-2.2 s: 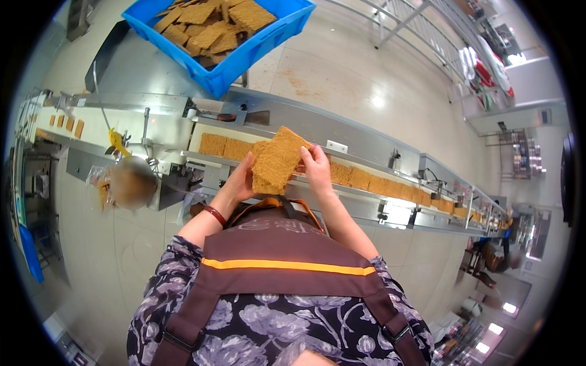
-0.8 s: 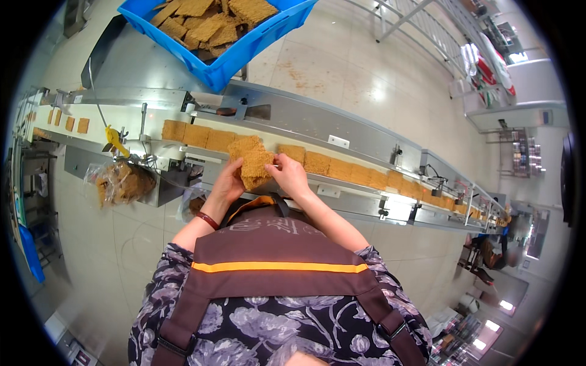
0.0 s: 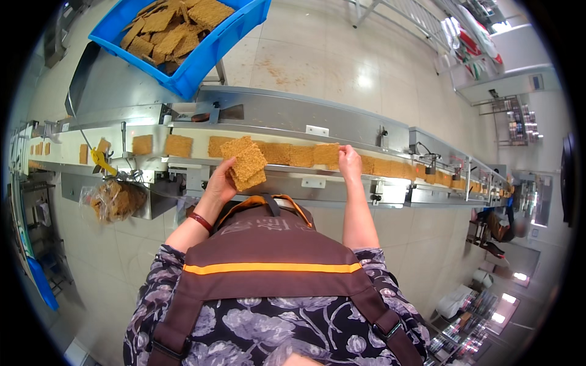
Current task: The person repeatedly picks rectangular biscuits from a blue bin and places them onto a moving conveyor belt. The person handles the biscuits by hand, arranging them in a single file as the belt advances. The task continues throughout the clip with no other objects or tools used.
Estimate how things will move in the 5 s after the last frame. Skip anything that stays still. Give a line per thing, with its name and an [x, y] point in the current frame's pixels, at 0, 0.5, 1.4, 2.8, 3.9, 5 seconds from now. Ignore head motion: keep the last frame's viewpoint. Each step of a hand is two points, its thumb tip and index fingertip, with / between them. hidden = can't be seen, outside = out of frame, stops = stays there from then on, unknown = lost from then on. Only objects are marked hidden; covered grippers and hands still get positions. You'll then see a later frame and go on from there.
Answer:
small stack of golden biscuits: [244, 163] [250, 162] [236, 165] [190, 184] [253, 165] [246, 179]
rectangular golden biscuit: hidden [354, 165] [274, 151] hidden hidden hidden
left hand: [233, 158]/[241, 153] [240, 158]/[248, 154] [222, 159]/[235, 154] [176, 182]/[188, 174] [248, 164]/[251, 157] [242, 177]/[244, 169]
right hand: [340, 152]/[342, 150] [360, 167]/[365, 163] [288, 153]/[287, 153] [252, 144]/[256, 139] [279, 157]/[284, 150] [331, 159]/[335, 157]

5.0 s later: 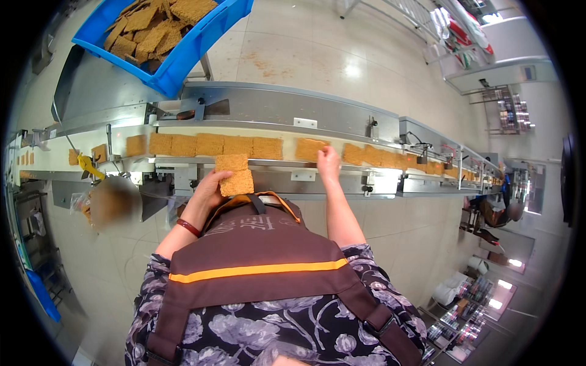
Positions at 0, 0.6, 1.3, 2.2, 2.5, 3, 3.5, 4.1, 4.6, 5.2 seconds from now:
small stack of golden biscuits: [234, 175] [245, 166] [215, 166] [205, 171] [202, 171] [207, 168] [228, 161] [212, 172] [205, 176] [209, 171]
rectangular golden biscuit: hidden hidden [283, 145] [213, 164] hidden hidden hidden hidden hidden hidden
rectangular golden biscuit: hidden hidden hidden hidden hidden [255, 145] [291, 145] hidden hidden hidden
rectangular golden biscuit: hidden hidden hidden hidden hidden hidden [232, 161] [246, 149] [242, 146] [255, 144]
left hand: [230, 173]/[232, 165] [230, 156]/[241, 154] [203, 165]/[213, 160] [187, 168]/[197, 164] [187, 170]/[194, 165] [191, 168]/[197, 164] [212, 159]/[216, 155] [203, 171]/[205, 165] [197, 175]/[199, 170] [201, 170]/[204, 166]
right hand: [320, 151]/[324, 149] [318, 151]/[323, 147] [293, 145]/[294, 145] [223, 162]/[225, 162] [249, 136]/[255, 138] [266, 136]/[272, 135] [277, 157]/[279, 155] [256, 149]/[257, 150] [251, 145]/[253, 148] [265, 145]/[264, 146]

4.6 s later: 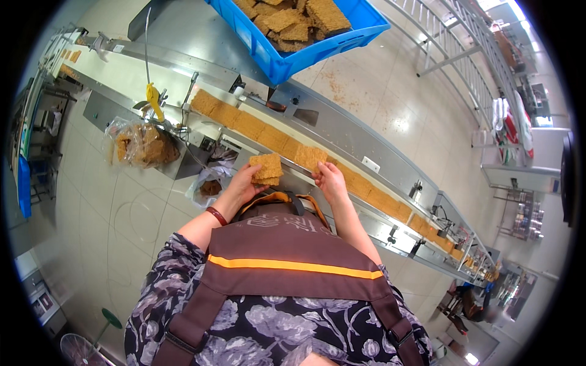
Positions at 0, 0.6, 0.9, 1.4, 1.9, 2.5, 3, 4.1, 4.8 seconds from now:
small stack of golden biscuits: [266, 169] [272, 167] [261, 171] [255, 172] [267, 169] [268, 168] [305, 174] hidden hidden
rectangular golden biscuit: hidden hidden hidden hidden hidden [306, 155] [371, 192] hidden hidden
left hand: [259, 165]/[261, 161] [266, 163]/[268, 160] [255, 167]/[257, 164] [249, 169]/[251, 166] [260, 164]/[263, 162] [261, 163]/[265, 161] [298, 160]/[305, 164] [333, 194]/[331, 188] [333, 190]/[330, 187]
right hand: [320, 162]/[320, 165] [330, 167]/[328, 168] [313, 159]/[312, 159] [281, 147]/[282, 146] [300, 155]/[304, 150] [315, 155]/[323, 155] [321, 178]/[327, 175] [392, 210]/[398, 210] [349, 200]/[350, 197]

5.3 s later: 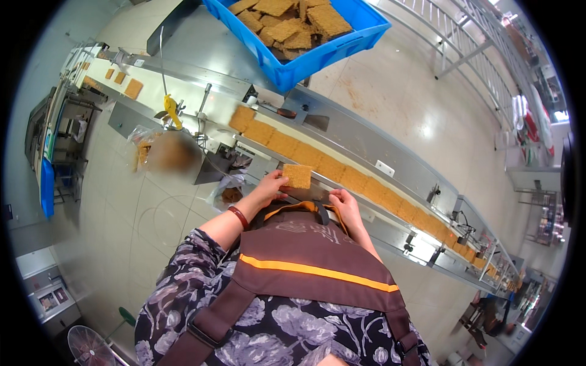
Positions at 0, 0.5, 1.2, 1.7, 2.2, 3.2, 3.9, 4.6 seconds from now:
rectangular golden biscuit: [296, 177] [273, 173] [272, 174] [292, 176] [294, 181] [327, 193] stops
rectangular golden biscuit: hidden hidden [316, 156] [346, 174] hidden hidden hidden hidden
rectangular golden biscuit: hidden hidden hidden hidden hidden [369, 193] [395, 206] hidden
left hand: [287, 177]/[289, 175] [265, 175]/[266, 174] [262, 177]/[264, 175] [282, 178]/[284, 176] [284, 183]/[286, 182] [316, 191]/[316, 191] stops
right hand: [331, 196]/[332, 194] [336, 169]/[339, 169] [324, 153]/[334, 152] [352, 184]/[357, 183] [351, 169]/[361, 169] [398, 204]/[410, 203] [392, 214]/[410, 212] [434, 229]/[442, 224]

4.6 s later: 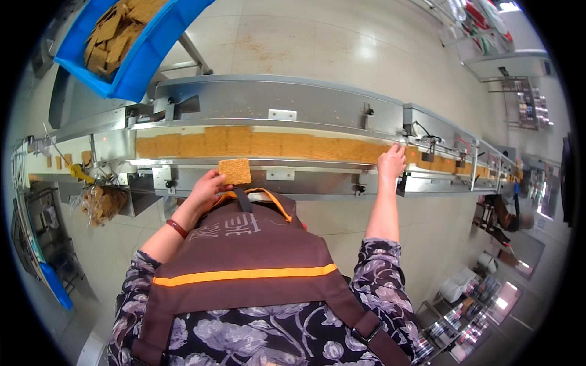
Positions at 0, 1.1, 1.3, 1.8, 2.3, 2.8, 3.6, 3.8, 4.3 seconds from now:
rectangular golden biscuit: [234, 171] [224, 170] [229, 171] [194, 156] [175, 144] hidden hidden hidden hidden
rectangular golden biscuit: hidden [302, 141] [325, 148] [351, 147] hidden hidden hidden hidden hidden
thick stack of golden biscuits: hidden hidden hidden hidden [123, 47] [123, 47] [132, 40] [134, 38] [88, 48]
left hand: [224, 174]/[227, 173] [214, 173]/[217, 172] [218, 174]/[220, 173] [184, 162]/[186, 157] [163, 151]/[155, 139] [133, 41]/[123, 38] [147, 31]/[145, 40] [150, 32]/[145, 37] [84, 45]/[89, 41]
right hand: [389, 153]/[397, 144] [301, 134]/[313, 130] [330, 141]/[338, 140] [350, 154]/[353, 153] [313, 146]/[316, 145] [290, 151]/[294, 149] [291, 147]/[294, 145] [291, 148]/[294, 146] [286, 144]/[288, 141]

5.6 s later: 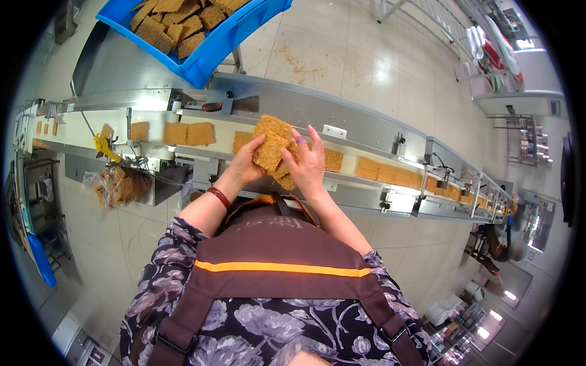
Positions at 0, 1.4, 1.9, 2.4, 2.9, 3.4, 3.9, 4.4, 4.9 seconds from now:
thick stack of golden biscuits: [276, 150] [269, 161] [275, 163] [264, 166] [202, 172] [218, 165] [249, 163] [290, 170] [316, 185]
long golden biscuit: hidden hidden hidden hidden [257, 143] [297, 155] [350, 168] [376, 167] [397, 171]
rectangular golden biscuit: hidden [257, 132] [265, 135] [255, 138] [187, 152] [206, 140] [237, 133] [281, 140] [352, 143]
left hand: [263, 136]/[279, 136] [245, 139]/[261, 140] [253, 140]/[269, 142] [241, 144]/[256, 146] [182, 160]/[197, 155] [197, 149]/[214, 146] [226, 141]/[242, 141] [269, 145]/[283, 148] [306, 165]/[314, 157]
right hand: [285, 152]/[297, 134] [347, 165]/[351, 164] [371, 177]/[378, 172] [313, 149]/[317, 145] [271, 144]/[287, 134] [314, 163]/[317, 157] [358, 179]/[356, 182] [361, 167]/[366, 171] [363, 149]/[359, 149]

